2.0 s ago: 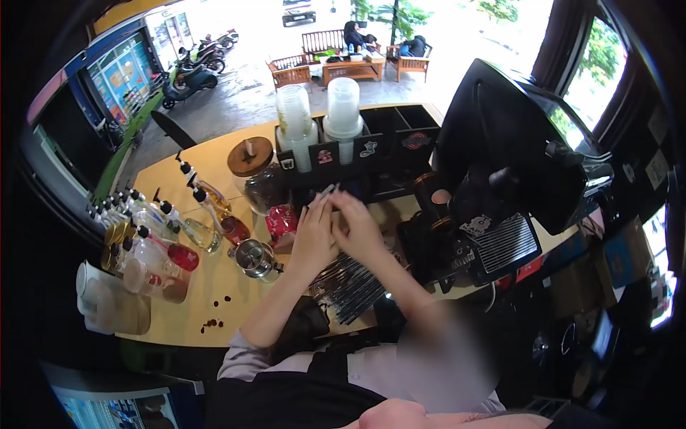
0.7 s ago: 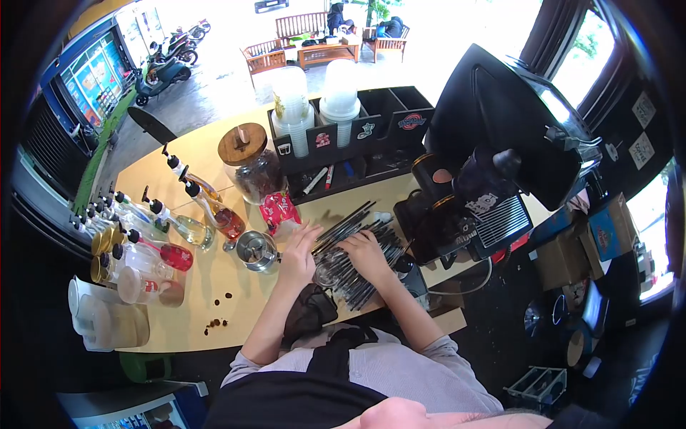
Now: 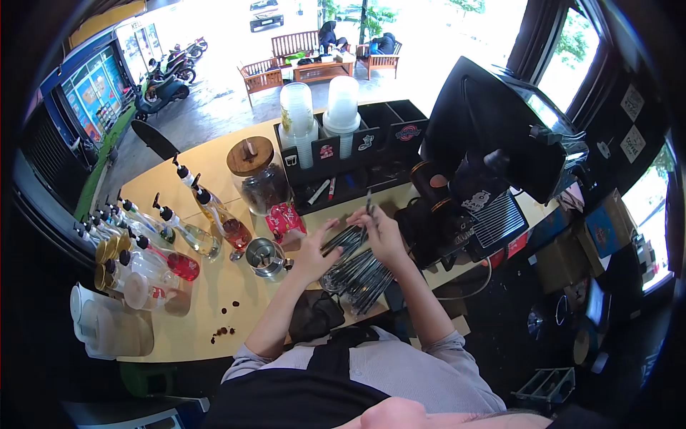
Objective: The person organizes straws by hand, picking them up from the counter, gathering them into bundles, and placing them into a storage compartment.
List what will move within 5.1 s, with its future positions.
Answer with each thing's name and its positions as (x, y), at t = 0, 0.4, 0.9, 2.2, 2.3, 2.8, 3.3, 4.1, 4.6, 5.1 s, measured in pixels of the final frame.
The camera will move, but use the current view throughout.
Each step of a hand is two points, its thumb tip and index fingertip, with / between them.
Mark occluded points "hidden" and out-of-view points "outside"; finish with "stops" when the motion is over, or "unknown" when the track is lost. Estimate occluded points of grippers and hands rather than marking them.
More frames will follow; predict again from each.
bundle of wrapped black straws: (370, 212) (360, 230) (327, 239) (354, 249) (356, 250) (361, 252) (369, 207) (396, 118) (413, 107) (401, 110)
left hand: (337, 246)/(336, 217) (369, 262)/(374, 260) (336, 256)/(344, 259) (362, 266)/(370, 269) (365, 272)/(373, 274) (366, 278)/(371, 281) (373, 238)/(378, 239) (392, 145)/(388, 140) (391, 163)/(383, 139) (385, 178)/(376, 154)
right hand: (366, 211)/(357, 211) (361, 209)/(350, 211) (353, 255)/(344, 250) (346, 226)/(341, 210) (345, 225)/(339, 211) (360, 201)/(349, 208) (366, 205)/(358, 201) (393, 106)/(389, 107) (410, 100)/(412, 106) (398, 112)/(416, 103)

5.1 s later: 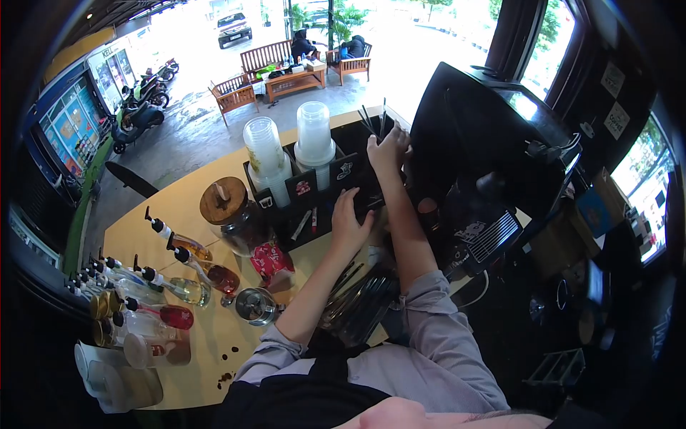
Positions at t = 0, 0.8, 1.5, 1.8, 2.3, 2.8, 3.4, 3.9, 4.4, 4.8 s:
bundle of wrapped black straws: hidden hidden hidden (334, 276) (316, 268) (338, 231) (339, 245) (351, 274) (369, 287) (368, 246)
left hand: (369, 210)/(356, 185) (319, 278)/(317, 258) (354, 323)/(353, 318) (380, 349)/(382, 342) (364, 322)/(363, 310) (343, 274)/(335, 256) (343, 231)/(353, 226) (357, 283)/(369, 282) (381, 304)/(393, 307) (377, 264)/(389, 271)
right hand: (375, 132)/(395, 119) (341, 289)/(331, 279) (339, 279)/(334, 271) (340, 275)/(333, 270) (343, 266)/(336, 257) (352, 255)/(344, 258) (390, 268)/(370, 263) (395, 263)/(375, 256) (364, 266)/(344, 260) (367, 241)/(360, 238)

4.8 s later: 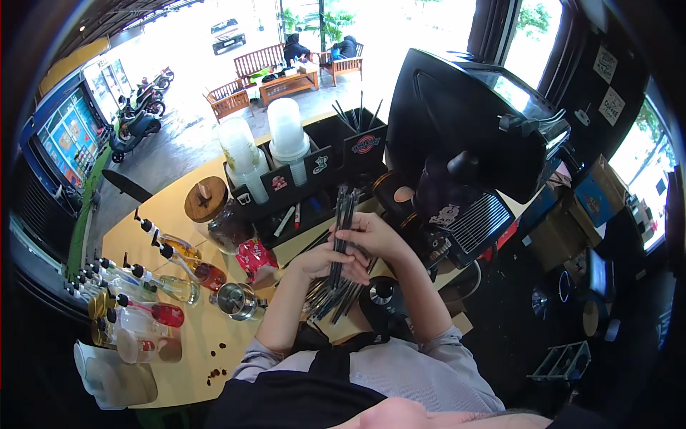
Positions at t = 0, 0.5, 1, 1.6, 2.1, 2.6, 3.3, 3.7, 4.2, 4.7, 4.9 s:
bundle of wrapped black straws: (341, 237) (354, 165) (369, 113) (359, 113) hidden hidden hidden hidden hidden hidden hidden
bundle of wrapped black straws: hidden hidden hidden hidden hidden hidden (320, 268) (340, 235) (339, 244) (339, 255) (340, 252)
left hand: (350, 255)/(364, 262) (354, 199)/(356, 196) (346, 197)/(335, 177) (343, 211)/(333, 190) (317, 243)/(312, 219) (300, 277)/(302, 257) (284, 256)/(289, 246) (294, 255)/(316, 247) (324, 264)/(348, 262) (347, 277)/(358, 285) (343, 277)/(354, 289)
right hand: (338, 232)/(332, 229) (344, 167)/(343, 166) (366, 107)/(370, 116) (349, 131)/(364, 114) (323, 237)/(314, 213) (334, 280)/(326, 276) (338, 267)/(325, 261) (334, 241)/(325, 236) (335, 245)/(325, 243) (335, 246)/(324, 245) (337, 248)/(326, 249)

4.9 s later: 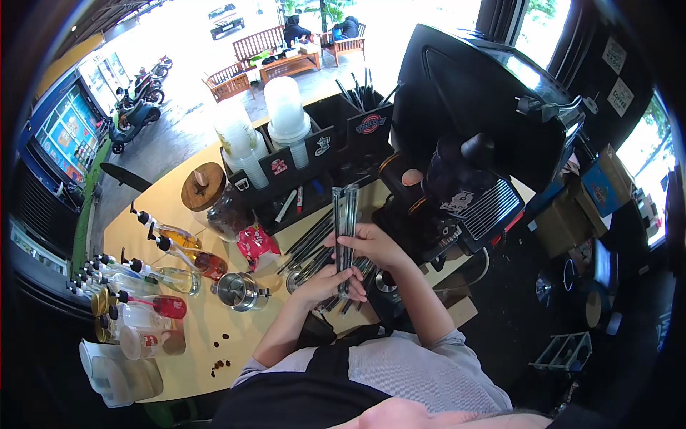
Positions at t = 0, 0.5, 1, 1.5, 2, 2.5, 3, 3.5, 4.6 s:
bundle of wrapped black straws: (344, 239) (343, 224) (351, 135) (371, 97) (369, 95) hidden hidden hidden hidden
left hand: (348, 266)/(360, 278) (351, 254)/(360, 264) (337, 182)/(324, 162) (331, 204)/(322, 187) (333, 212)/(325, 196) (313, 242)/(303, 218) (332, 279)/(321, 255) (301, 276)/(288, 252) (300, 281)/(289, 261)
right hand: (341, 235)/(330, 236) (337, 226)/(334, 226) (350, 120)/(354, 122) (366, 94)/(370, 100) (353, 112)/(379, 94) (325, 237)/(313, 223) (338, 275)/(331, 265) (338, 275)/(334, 268) (335, 256)/(328, 248)

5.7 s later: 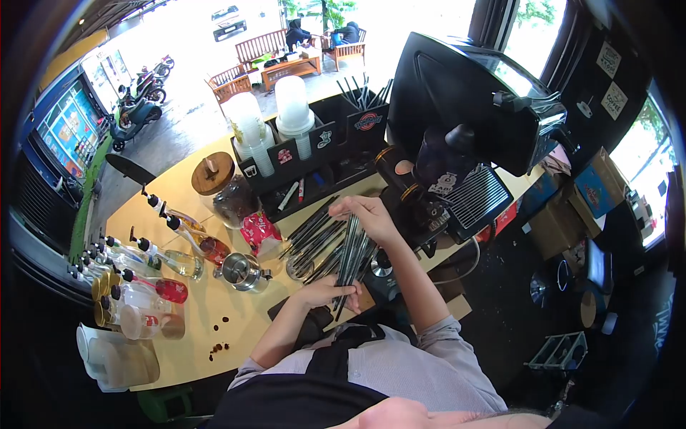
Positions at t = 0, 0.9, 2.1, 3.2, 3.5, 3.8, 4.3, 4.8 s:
bundle of wrapped black straws: (349, 261) (337, 232) (375, 82) (359, 87) hidden hidden hidden hidden
left hand: (354, 286)/(358, 290) (341, 240)/(337, 253) (335, 170)/(317, 143) (336, 197)/(319, 167) (331, 243)/(319, 215) (337, 273)/(325, 244) (335, 278)/(318, 248) (298, 267)/(299, 232)
right hand: (349, 194)/(335, 203) (336, 218)/(329, 216) (369, 80)/(374, 85) (329, 156)/(334, 127) (331, 227)/(319, 212) (351, 271)/(339, 261) (345, 266)/(339, 257) (340, 252)/(331, 242)

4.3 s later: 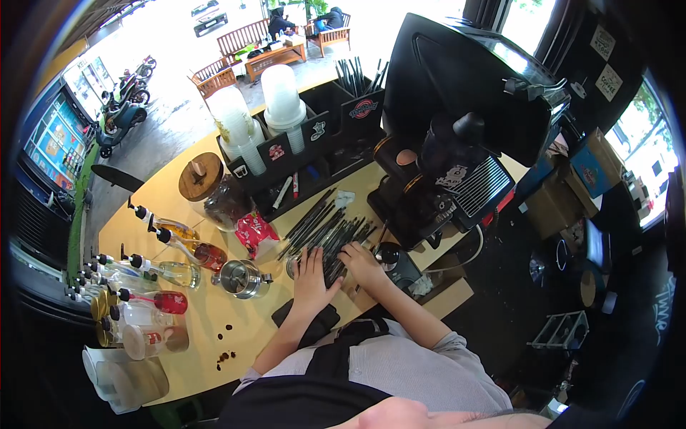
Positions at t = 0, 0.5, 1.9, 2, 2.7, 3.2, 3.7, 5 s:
bundle of wrapped black straws: hidden (322, 252) (350, 256) (353, 256) (352, 260) (347, 237) (349, 190) (369, 81)
left hand: (339, 277)/(319, 247) (302, 275)/(299, 236) (350, 285)/(355, 291) (351, 289)/(355, 296) (351, 289)/(356, 296) (346, 261)/(343, 275) (348, 220)/(347, 233) (336, 173)/(315, 147)
right hand: (348, 263)/(341, 254) (343, 250)/(332, 240) (362, 209)/(354, 198) (374, 197)/(361, 188) (361, 216)/(345, 209) (345, 240)/(337, 237) (341, 197)/(339, 197) (352, 87)/(359, 89)

